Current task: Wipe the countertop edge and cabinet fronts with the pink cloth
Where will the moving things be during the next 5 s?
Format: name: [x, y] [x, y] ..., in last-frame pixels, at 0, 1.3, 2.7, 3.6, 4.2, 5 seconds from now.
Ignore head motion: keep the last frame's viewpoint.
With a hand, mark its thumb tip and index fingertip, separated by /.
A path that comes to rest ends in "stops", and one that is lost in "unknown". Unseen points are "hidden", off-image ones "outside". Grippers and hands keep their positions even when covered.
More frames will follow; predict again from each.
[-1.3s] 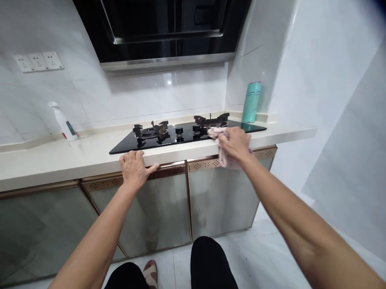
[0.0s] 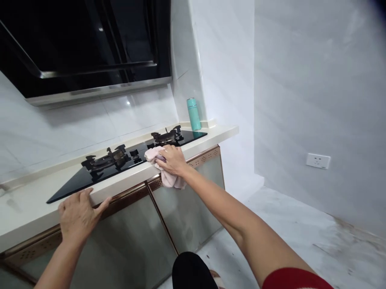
pink cloth: [165, 167] [173, 170] [156, 206] [142, 223] [96, 234] [86, 237]
left hand: [105, 197]/[92, 187] [111, 200]/[95, 193] [116, 202]/[98, 194] [142, 238]/[142, 228] [99, 253]/[100, 248] [73, 271]/[58, 270]
right hand: [156, 162]/[159, 157] [164, 160]/[167, 156] [152, 205]/[148, 199] [144, 228]/[141, 228] [101, 239]/[87, 241] [101, 241]/[78, 247]

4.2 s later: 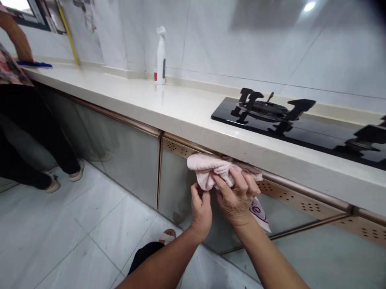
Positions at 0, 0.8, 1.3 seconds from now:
pink cloth: [220, 175] [210, 168] [216, 198]
left hand: [205, 189]/[203, 182] [187, 182]/[177, 167] [195, 187]/[181, 170]
right hand: [218, 183]/[213, 174] [216, 183]/[204, 171] [217, 217]/[198, 210]

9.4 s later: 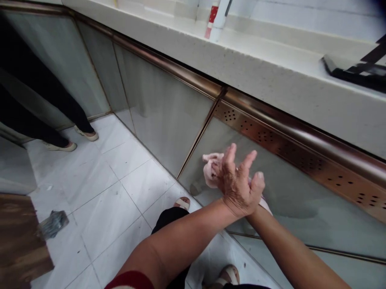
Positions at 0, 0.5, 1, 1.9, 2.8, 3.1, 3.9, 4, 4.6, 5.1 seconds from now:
pink cloth: hidden [299, 230] [277, 226] hidden hidden outside outside outside outside [313, 100]

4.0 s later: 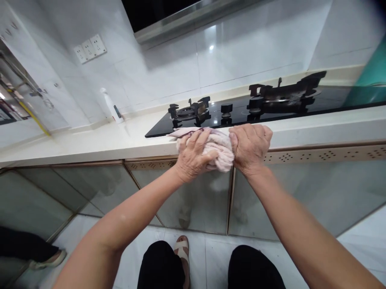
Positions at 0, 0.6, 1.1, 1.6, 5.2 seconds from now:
pink cloth: [210, 147] [171, 152] [146, 154] [219, 147] [226, 146]
left hand: [219, 164]/[214, 154] [174, 159]/[169, 159] [158, 162]/[147, 157] [228, 161]/[220, 146] [184, 134]/[181, 140]
right hand: [230, 134]/[230, 134] [234, 139]/[230, 133] [230, 135]/[229, 138] [236, 138]/[230, 134] [228, 105]/[235, 97]

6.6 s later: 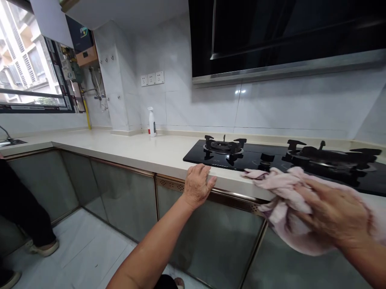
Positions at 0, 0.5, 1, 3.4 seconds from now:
pink cloth: [274, 201] [316, 210] [233, 196] hidden

